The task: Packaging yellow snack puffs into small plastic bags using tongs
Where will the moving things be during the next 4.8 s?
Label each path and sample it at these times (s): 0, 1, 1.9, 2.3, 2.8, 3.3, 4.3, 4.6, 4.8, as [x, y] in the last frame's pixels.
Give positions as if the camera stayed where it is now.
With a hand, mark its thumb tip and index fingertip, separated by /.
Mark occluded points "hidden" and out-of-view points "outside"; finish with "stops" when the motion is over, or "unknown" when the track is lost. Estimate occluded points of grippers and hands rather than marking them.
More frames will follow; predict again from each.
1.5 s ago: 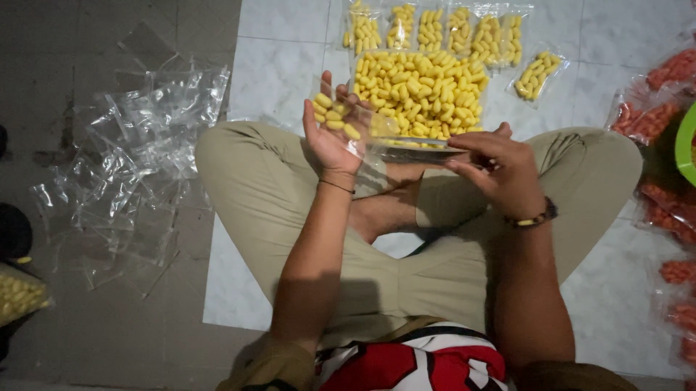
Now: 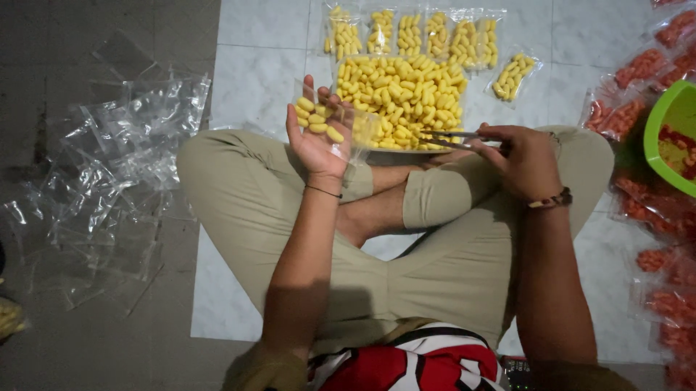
metal tongs: [462, 140] [424, 145] [440, 173] [438, 172] [448, 141] [437, 144] [438, 135] [431, 143] [431, 143]
yellow snack puff: hidden [381, 134] [398, 173] hidden hidden hidden hidden hidden hidden
right hand: [472, 146]/[476, 133] [439, 152]/[444, 133] [450, 174]/[446, 158] [444, 173]/[445, 162] [458, 147]/[459, 136] [437, 148]/[443, 136] [439, 141]/[444, 127] [428, 151]/[429, 137] [428, 148]/[425, 135]

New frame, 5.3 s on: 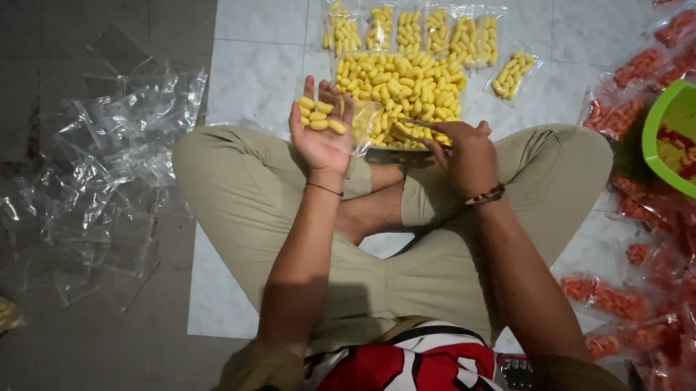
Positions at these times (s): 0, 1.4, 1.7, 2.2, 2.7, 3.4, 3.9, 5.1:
clear plastic bag of yellow puffs: [332, 118] [332, 118] [330, 120] [327, 119] [338, 122] [346, 121] [323, 118] [326, 118]
metal tongs: [430, 135] [424, 136] [435, 133] [432, 139] [419, 143] [412, 142] [449, 124] [431, 136]
yellow snack puff: hidden [383, 125] [384, 116] [377, 124] [365, 128] [350, 122] [329, 117] [332, 117]
left hand: [295, 103]/[309, 80] [294, 104]/[309, 80] [293, 104]/[307, 81] [290, 105]/[302, 82] [303, 105]/[316, 83] [311, 103]/[325, 80] [285, 105]/[299, 81] [289, 103]/[304, 80]
right hand: [429, 142]/[433, 127] [429, 143]/[433, 132] [450, 142]/[457, 129] [452, 147]/[456, 135] [437, 151]/[442, 134] [420, 157]/[426, 138] [462, 135]/[472, 122] [442, 141]/[449, 130]

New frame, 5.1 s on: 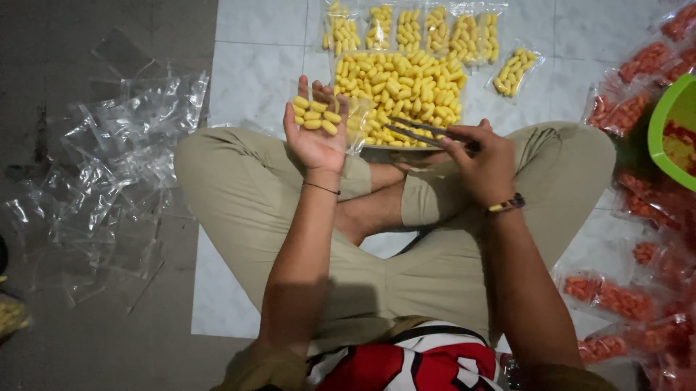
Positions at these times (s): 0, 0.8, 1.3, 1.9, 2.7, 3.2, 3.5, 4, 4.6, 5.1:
clear plastic bag of yellow puffs: [325, 117] [333, 118] [334, 119] [336, 119] [342, 116] [343, 113] [343, 113] [339, 112] [337, 113] [332, 117]
metal tongs: [431, 135] [420, 137] [413, 136] [409, 140] [402, 134] [402, 129] [405, 128] [405, 128] [484, 86] [515, 70]
left hand: [289, 103]/[303, 80] [297, 104]/[310, 82] [301, 104]/[310, 84] [303, 102]/[311, 83] [317, 101]/[322, 80] [337, 101]/[328, 78] [334, 101]/[325, 79] [327, 101]/[319, 79] [301, 99]/[323, 78] [294, 97]/[317, 79]
right hand: [442, 140]/[449, 128] [441, 146]/[447, 129] [430, 145]/[437, 129] [423, 156]/[427, 136] [418, 149]/[422, 131] [421, 149]/[428, 123] [426, 150]/[434, 132] [430, 151]/[436, 133] [527, 111]/[506, 105] [519, 118]/[506, 102]

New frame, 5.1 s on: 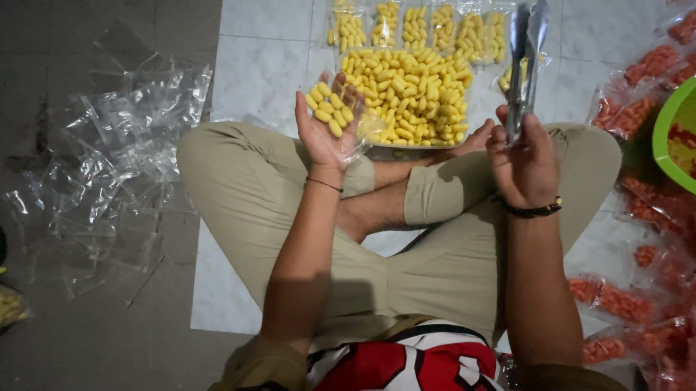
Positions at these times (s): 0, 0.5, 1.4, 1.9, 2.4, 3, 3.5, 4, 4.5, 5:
metal tongs: [523, 71] [465, 110] [449, 132] [454, 147] [446, 129] [432, 140] [426, 135] [423, 135] [428, 134] [436, 122]
left hand: [300, 93]/[323, 75] [274, 104]/[302, 94] [292, 97]/[317, 93] [293, 98]/[316, 93] [292, 97]/[312, 83] stops
right hand: [525, 119]/[513, 103] [473, 130]/[482, 116] [449, 149]/[462, 134] [451, 160]/[463, 146] [456, 146]/[467, 130] [438, 157]/[447, 138] [426, 153]/[438, 136] [428, 152]/[437, 135] [430, 151]/[441, 132] [432, 140]/[447, 124]

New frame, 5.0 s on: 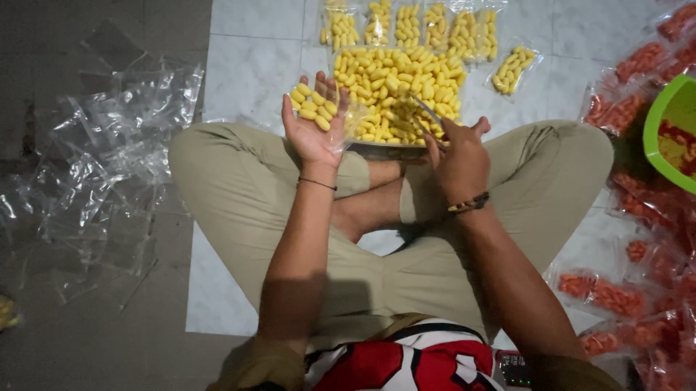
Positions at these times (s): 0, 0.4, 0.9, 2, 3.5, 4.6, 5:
metal tongs: [431, 119] [433, 127] [431, 133] [409, 143] [398, 149] [395, 154] [397, 155]
yellow snack puff: hidden hidden hidden [354, 126] [337, 127] [335, 134] [334, 134]
left hand: [285, 96]/[304, 79] [285, 97]/[303, 80] [285, 98]/[304, 79] [280, 102]/[294, 83] [281, 102]/[293, 74] [280, 102]/[292, 72] [277, 100]/[292, 68]
right hand: [427, 137]/[442, 121] [434, 145]/[450, 128] [435, 148]/[446, 131] [429, 159]/[429, 137] [410, 168]/[414, 139] [409, 169]/[408, 144] [410, 173]/[410, 145]

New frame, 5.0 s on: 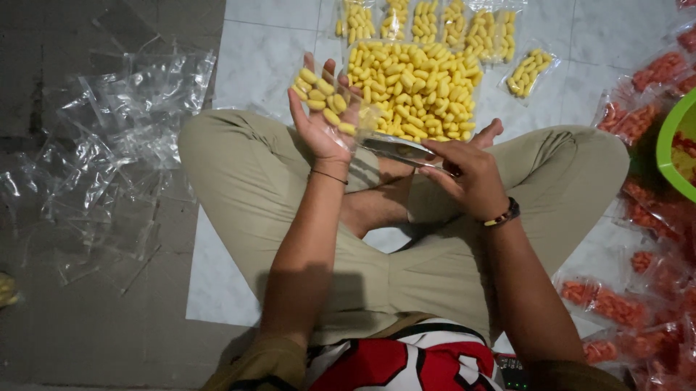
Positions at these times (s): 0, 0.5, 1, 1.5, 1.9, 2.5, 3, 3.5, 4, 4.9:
metal tongs: [410, 152] [425, 138] [450, 120] [435, 133] [438, 129] [409, 141] [393, 133] [460, 118] [442, 127] [441, 128]
yellow snack puff: [347, 128] [335, 129] [333, 126] [335, 126] [337, 125] [344, 126] [342, 125] stops
yellow snack puff: hidden hidden hidden hidden [402, 107] [361, 120] [338, 113] stops
right hand: [423, 171]/[424, 143] [446, 157]/[447, 132] [458, 138]/[467, 120] [444, 146]/[452, 131] [452, 145]/[459, 129] [427, 160]/[431, 137] [409, 160]/[417, 131] [474, 139]/[482, 122] [447, 143]/[458, 131] [455, 148]/[460, 131]

